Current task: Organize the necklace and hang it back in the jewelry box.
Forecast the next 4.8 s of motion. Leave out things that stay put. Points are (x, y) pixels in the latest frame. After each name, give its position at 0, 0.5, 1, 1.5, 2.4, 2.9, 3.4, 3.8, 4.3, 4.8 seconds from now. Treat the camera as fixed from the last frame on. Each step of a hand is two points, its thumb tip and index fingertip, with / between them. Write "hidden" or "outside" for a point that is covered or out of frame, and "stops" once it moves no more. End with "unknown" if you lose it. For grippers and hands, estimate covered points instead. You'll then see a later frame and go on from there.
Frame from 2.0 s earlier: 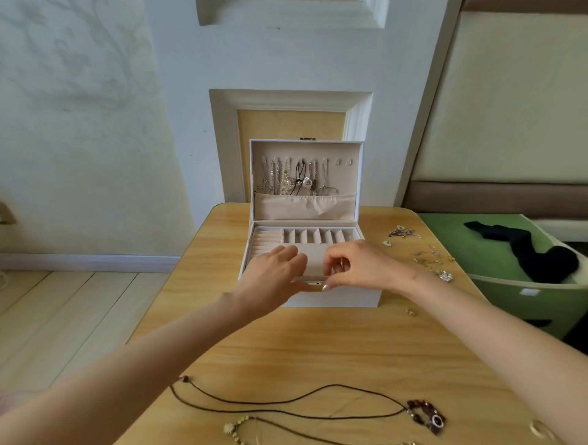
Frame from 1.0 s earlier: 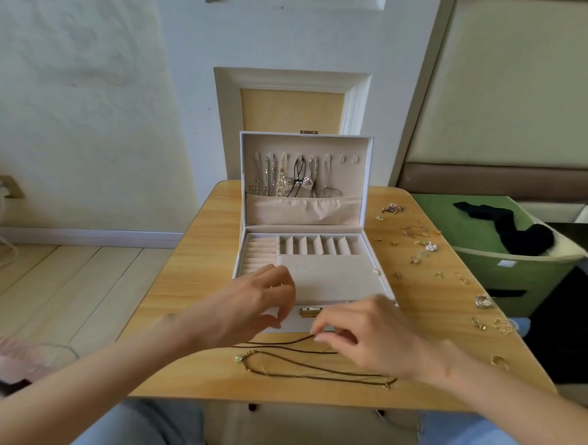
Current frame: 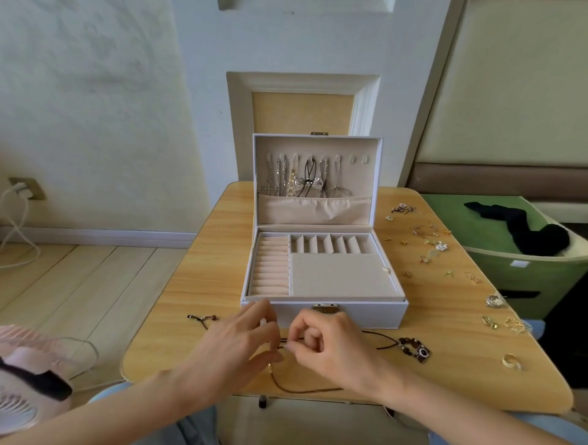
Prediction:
brown cord necklace with gold beads: (289, 378) (327, 329) (325, 229) (337, 258) (347, 222) (354, 206) (362, 194) (359, 187) (355, 194) (350, 207)
left hand: (284, 358)/(273, 354) (291, 275)/(285, 282) (272, 248)/(265, 255) (337, 246)/(337, 208) (351, 192)/(347, 192) (367, 195)/(371, 200) (356, 228)/(356, 238) (358, 227)/(356, 230) (340, 195)/(352, 190) (334, 178)/(338, 181)
right hand: (286, 344)/(292, 343) (331, 310)/(333, 310) (380, 209)/(366, 217) (341, 234)/(326, 228) (351, 179)/(355, 177) (356, 149)/(350, 141) (376, 126)/(371, 117) (363, 128)/(360, 117) (375, 182)/(374, 173) (367, 219)/(366, 208)

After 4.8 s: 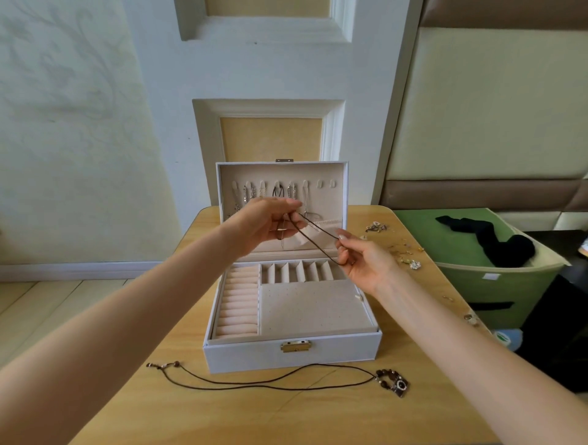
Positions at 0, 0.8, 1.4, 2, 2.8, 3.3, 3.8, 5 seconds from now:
brown cord necklace with gold beads: (316, 236) (315, 239) (316, 230) (323, 210) (321, 209) (321, 213) (321, 206) (317, 204)
left hand: (299, 206)/(304, 208) (308, 218)/(318, 210) (311, 205)/(307, 206) (308, 173)/(305, 175) (316, 230)/(309, 230) (302, 232)/(303, 227) (301, 242)/(306, 233) (302, 247)/(307, 241)
right hand: (337, 244)/(334, 233) (312, 219)/(314, 221) (321, 209)/(318, 198) (330, 172)/(329, 173) (321, 223)/(327, 220) (309, 238)/(318, 246) (316, 228)/(316, 222) (340, 238)/(338, 235)

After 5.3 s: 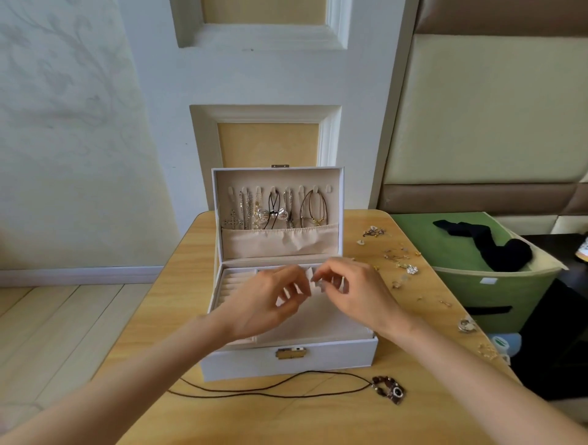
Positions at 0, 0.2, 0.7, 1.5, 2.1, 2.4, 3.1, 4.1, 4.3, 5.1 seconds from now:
black cord necklace with dark beaded pendant: (291, 385) (291, 385) (253, 392) (314, 346) (289, 275) (291, 257) (290, 254) (298, 281) stops
left hand: (303, 295)/(307, 292) (276, 334)/(286, 333) (261, 345)/(280, 363) (325, 348)/(317, 333) (309, 253)/(317, 264) (305, 229)/(315, 239) (302, 206)/(317, 237) (294, 252)/(303, 241) (292, 256)/(302, 243) (295, 252)/(300, 242)
right hand: (319, 283)/(314, 282) (313, 323)/(311, 326) (279, 396)/(265, 364) (303, 310)/(308, 313) (310, 257)/(307, 254) (307, 259)/(307, 257) (313, 250)/(308, 250) (315, 257)/(313, 253) stops

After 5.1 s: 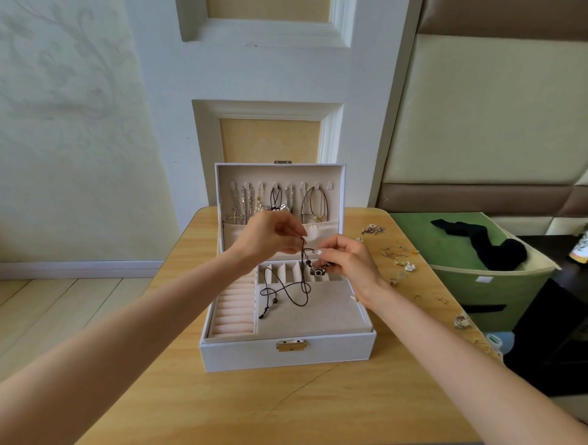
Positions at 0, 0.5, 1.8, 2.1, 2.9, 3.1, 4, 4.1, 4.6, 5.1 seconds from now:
black cord necklace with dark beaded pendant: (300, 275) (300, 278) (319, 239) (321, 235) (332, 235) (333, 234) (333, 233) (332, 231) (328, 236) (332, 236)
left hand: (297, 246)/(302, 237) (306, 251)/(301, 246) (325, 192)/(329, 187) (328, 191)/(325, 189) (317, 192)/(318, 189) (316, 194)/(319, 191) (325, 191)/(317, 192) (325, 204)/(314, 201) (320, 242)/(311, 235) (331, 253)/(327, 252)
right hand: (316, 254)/(314, 250) (310, 255)/(307, 250) (328, 200)/(330, 193) (337, 196)/(335, 191) (339, 183)/(336, 184) (337, 184)/(337, 185) (340, 185)/(337, 185) (344, 196)/(343, 194) (333, 239)/(335, 244) (340, 259)/(343, 262)

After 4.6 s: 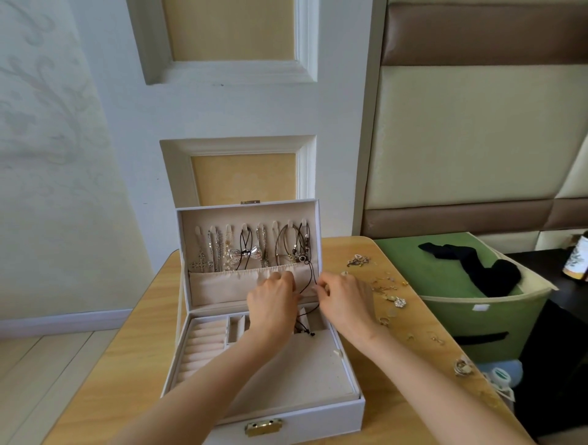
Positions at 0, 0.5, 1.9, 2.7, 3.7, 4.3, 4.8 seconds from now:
black cord necklace with dark beaded pendant: (307, 277) (309, 280) (310, 282) (308, 280) (311, 270) (305, 259) (302, 256)
left hand: (299, 285)/(289, 277) (308, 301)/(304, 300) (310, 280)/(313, 286) (310, 291)/(307, 298) (273, 286)/(275, 289) (280, 260)/(280, 261) (268, 267)/(286, 256)
right hand: (313, 281)/(316, 285) (320, 306)/(323, 309) (321, 300)/(318, 305) (313, 303)/(313, 301) (317, 287)/(310, 282) (314, 281)/(312, 279) (303, 267)/(298, 265)

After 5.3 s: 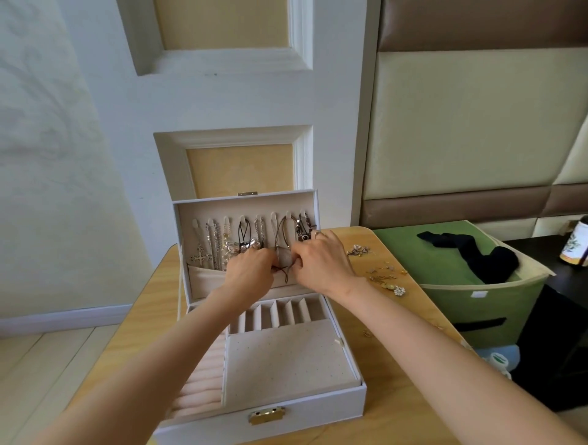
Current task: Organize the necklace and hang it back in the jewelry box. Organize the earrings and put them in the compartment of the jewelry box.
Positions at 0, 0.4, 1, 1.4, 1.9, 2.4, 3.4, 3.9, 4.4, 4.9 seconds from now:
black cord necklace with dark beaded pendant: (296, 249) (295, 249) (296, 252) (295, 249) (299, 233) stops
left hand: (262, 263)/(270, 258) (274, 262)/(268, 268) (278, 260)/(273, 264) (277, 255)/(265, 263) (273, 259)/(266, 266) (275, 266)/(277, 262) (282, 279)/(273, 270) (285, 269)/(276, 260) (280, 272)/(276, 262) (350, 282)/(348, 266)
right hand: (297, 256)/(292, 253) (289, 270)/(286, 266) (299, 271)/(295, 268) (285, 282)/(292, 260) (290, 259)/(282, 258) (293, 269)/(282, 269) (295, 210)/(302, 211) (301, 279)/(285, 268) (294, 281)/(280, 263) (387, 262)/(373, 252)

